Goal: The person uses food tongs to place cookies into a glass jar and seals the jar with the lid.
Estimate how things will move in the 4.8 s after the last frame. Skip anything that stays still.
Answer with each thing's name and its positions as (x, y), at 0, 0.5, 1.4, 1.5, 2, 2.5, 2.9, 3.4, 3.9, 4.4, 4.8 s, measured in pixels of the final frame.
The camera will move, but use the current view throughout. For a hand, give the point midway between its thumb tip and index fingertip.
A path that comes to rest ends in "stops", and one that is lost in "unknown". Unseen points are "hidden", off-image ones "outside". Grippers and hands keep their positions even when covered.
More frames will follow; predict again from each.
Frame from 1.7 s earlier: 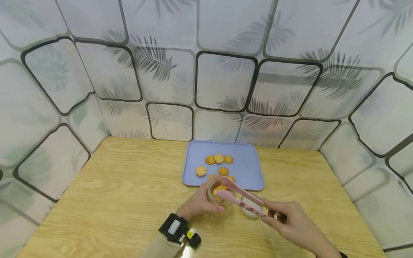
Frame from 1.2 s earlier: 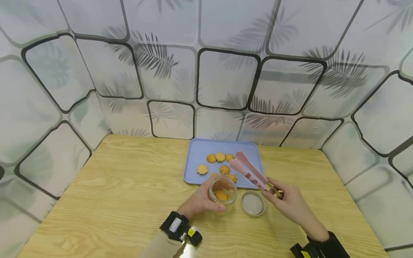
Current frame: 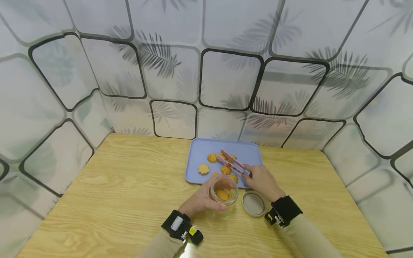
pink food tongs: (236, 165) (236, 164) (241, 171) (242, 172) (249, 190) (248, 198) (247, 199) (246, 186) (230, 168) (223, 171) (220, 172)
pale flower-shaped cookie: (221, 157) (223, 154) (226, 158) (226, 157) (227, 172) (225, 180) (224, 190) (223, 195) stops
right hand: (243, 170) (244, 169) (251, 179) (251, 181) (259, 199) (260, 207) (260, 208) (256, 195) (239, 171) (232, 174) (232, 175)

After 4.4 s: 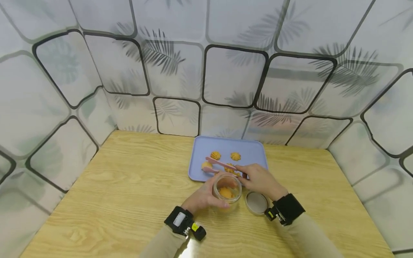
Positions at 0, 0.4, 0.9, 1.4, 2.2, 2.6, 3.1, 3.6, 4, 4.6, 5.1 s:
pink food tongs: (226, 169) (223, 170) (222, 169) (234, 169) (256, 188) (255, 196) (254, 198) (254, 198) (265, 179) (252, 185) (253, 182)
pale flower-shaped cookie: (206, 166) (205, 166) (205, 162) (216, 156) (231, 169) (227, 180) (225, 186) (226, 192) stops
right hand: (235, 172) (235, 173) (233, 173) (243, 175) (266, 197) (267, 203) (268, 204) (268, 205) (275, 190) (261, 192) (263, 192)

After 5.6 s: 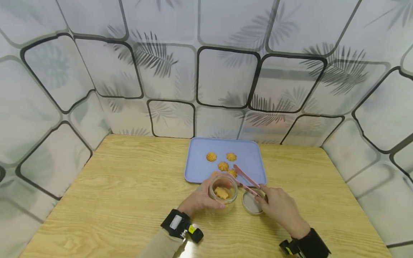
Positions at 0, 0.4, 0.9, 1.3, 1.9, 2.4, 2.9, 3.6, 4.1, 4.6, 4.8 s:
pink food tongs: (247, 182) (248, 179) (248, 177) (245, 175) (250, 172) (249, 176) (247, 192) (248, 194) (253, 180) (237, 179) (235, 179)
golden swirl cookie: (233, 173) (233, 170) (230, 166) (232, 165) (235, 162) (231, 164) (224, 179) (226, 184) (223, 192) stops
right hand: (257, 191) (259, 188) (260, 187) (255, 181) (258, 180) (258, 193) (256, 203) (260, 202) (262, 191) (244, 183) (243, 182)

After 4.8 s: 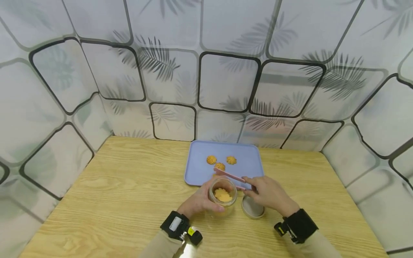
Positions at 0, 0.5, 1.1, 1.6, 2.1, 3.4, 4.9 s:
pink food tongs: (235, 181) (233, 181) (237, 177) (243, 181) (242, 196) (241, 198) (237, 169)
golden flower-shaped cookie: (216, 176) (216, 175) (220, 169) (223, 170) (221, 188) (221, 191) (223, 194)
right hand: (242, 185) (241, 185) (246, 183) (255, 188) (255, 204) (252, 206) (244, 176)

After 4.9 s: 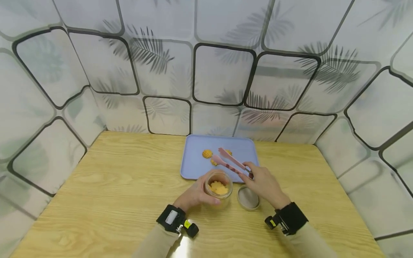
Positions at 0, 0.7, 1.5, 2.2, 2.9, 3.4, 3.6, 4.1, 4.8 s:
pink food tongs: (233, 163) (228, 166) (231, 165) (224, 169) (227, 169) (230, 167) (233, 166) (241, 168) (243, 189)
golden swirl cookie: (215, 162) (215, 162) (215, 162) (210, 164) (214, 160) (215, 158) (216, 155) (219, 156) (218, 177)
right hand: (240, 170) (234, 171) (238, 172) (231, 174) (237, 174) (239, 173) (241, 172) (251, 177) (256, 198)

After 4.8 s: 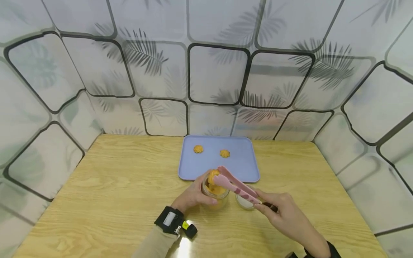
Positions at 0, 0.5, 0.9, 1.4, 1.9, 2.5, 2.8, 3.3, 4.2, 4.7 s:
pink food tongs: (240, 188) (239, 191) (239, 191) (244, 178) (242, 156) (236, 159) stops
right hand: (253, 198) (251, 199) (250, 198) (253, 186) (250, 163) (243, 165) (243, 166) stops

